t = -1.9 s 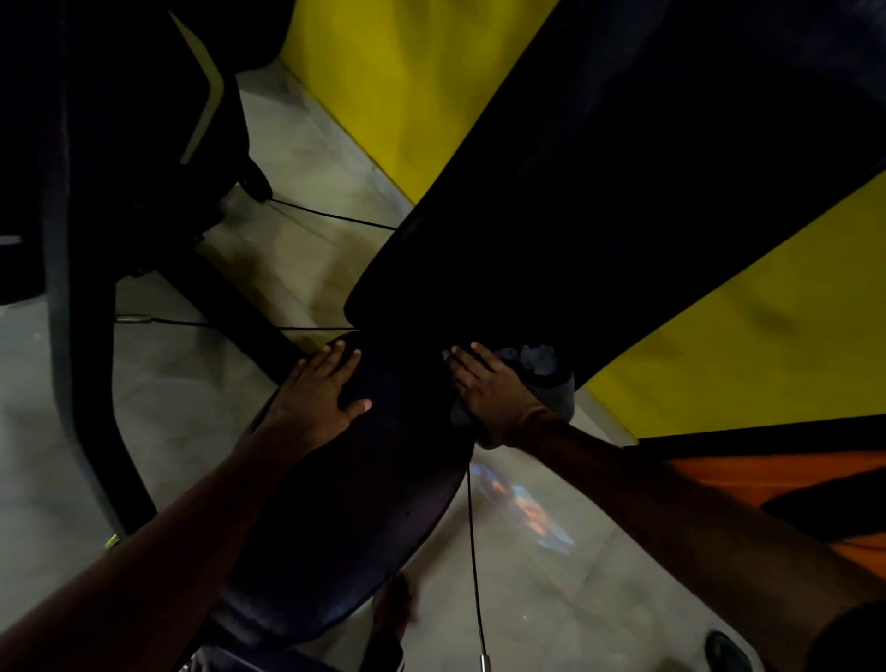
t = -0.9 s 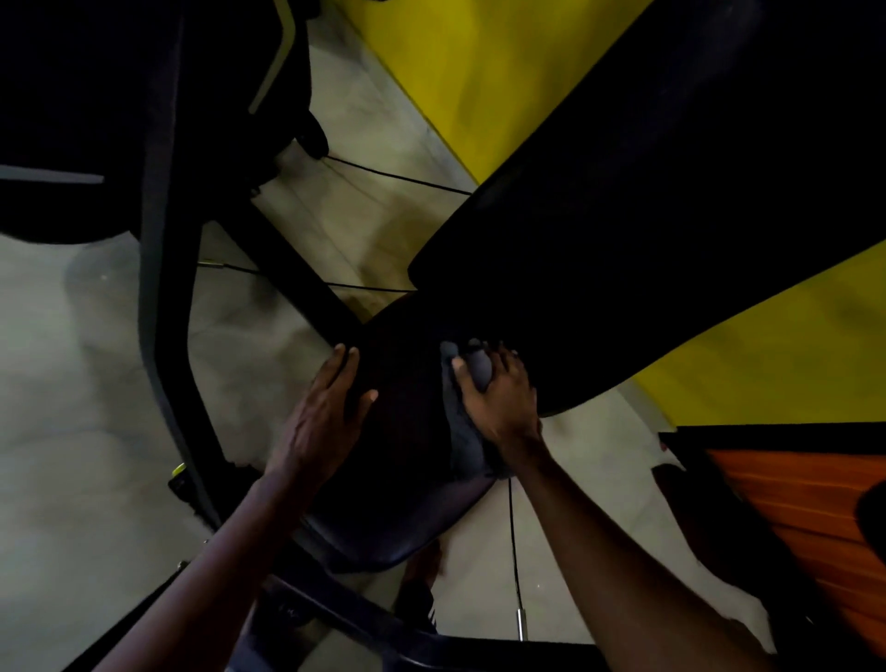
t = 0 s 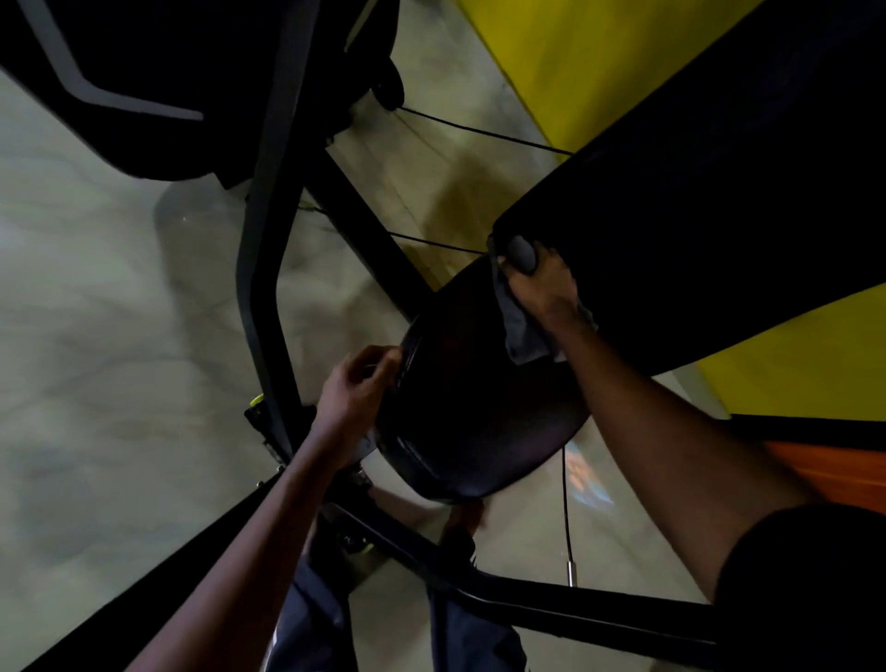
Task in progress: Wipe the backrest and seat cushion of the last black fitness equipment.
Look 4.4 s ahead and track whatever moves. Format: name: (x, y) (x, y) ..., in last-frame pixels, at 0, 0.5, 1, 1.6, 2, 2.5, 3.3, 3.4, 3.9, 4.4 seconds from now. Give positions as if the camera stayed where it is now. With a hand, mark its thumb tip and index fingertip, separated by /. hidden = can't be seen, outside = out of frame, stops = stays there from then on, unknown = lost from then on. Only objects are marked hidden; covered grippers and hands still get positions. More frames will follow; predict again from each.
gray cleaning cloth: (526, 308) (494, 329) (483, 373) (467, 421) (480, 472) (497, 467) (528, 450) (544, 430) (578, 375) (579, 361)
left hand: (392, 352)/(402, 353) (320, 327)/(377, 350) (299, 326)/(372, 350) (326, 312)/(397, 354) (407, 383)/(404, 366) (432, 385)/(426, 339) (482, 358)/(462, 311) stops
right hand: (496, 259)/(513, 257) (444, 297)/(455, 290) (401, 392)/(407, 359) (412, 477)/(400, 422) (435, 511)/(441, 451) (494, 425)/(516, 404) (545, 416)/(574, 392) (566, 393)/(590, 375) (531, 351)/(544, 324) (582, 323)/(588, 329)

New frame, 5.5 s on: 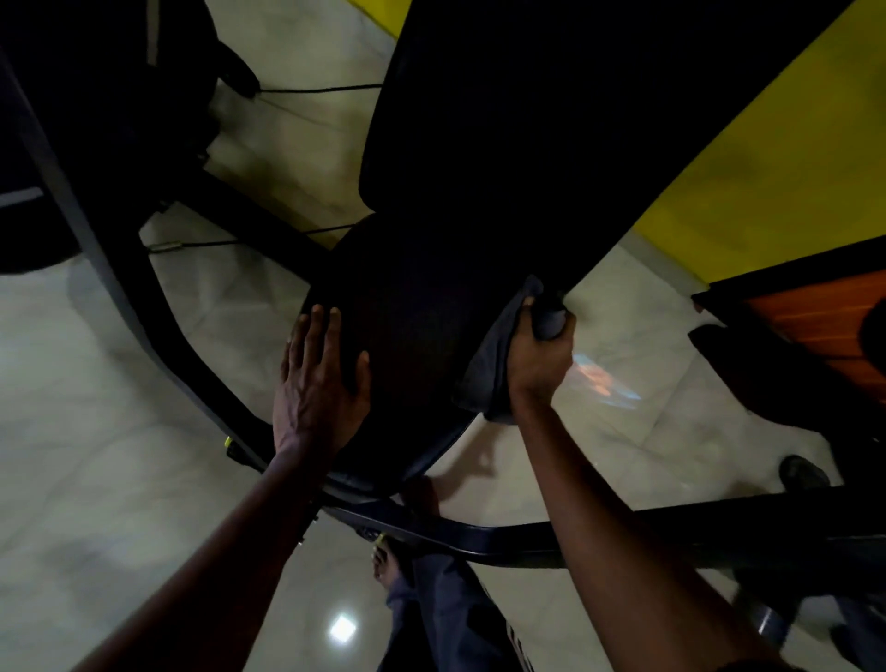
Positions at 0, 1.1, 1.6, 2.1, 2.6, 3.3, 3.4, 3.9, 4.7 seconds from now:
gray cleaning cloth: (504, 353) (595, 251) (683, 145) outside outside hidden hidden hidden hidden
left hand: (360, 355)/(327, 313) (573, 159)/(644, 63) (567, 51)/outside outside outside unknown
right hand: (531, 303)/(546, 312) (668, 198)/(672, 205) (805, 82)/(787, 87) outside outside unknown

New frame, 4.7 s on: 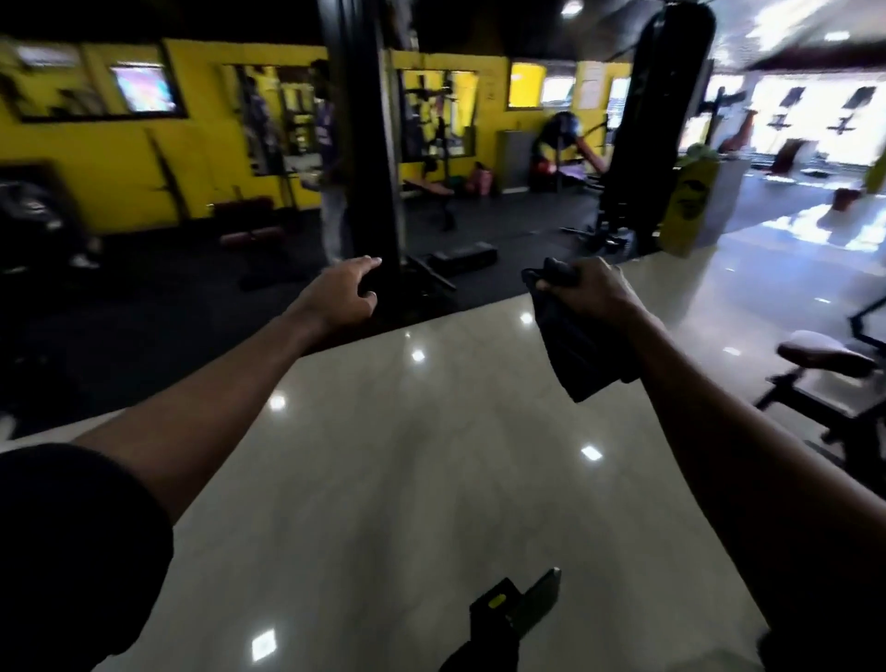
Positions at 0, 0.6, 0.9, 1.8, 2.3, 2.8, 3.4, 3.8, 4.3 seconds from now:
gray cleaning cloth: (579, 335) (280, 330) (185, 328) outside outside outside outside outside outside
left hand: (363, 299)/(367, 261) (7, 372)/(9, 333) outside outside outside outside outside outside outside
right hand: (530, 283)/(548, 292) (213, 296)/(234, 296) (107, 297)/(134, 299) outside outside outside outside outside outside

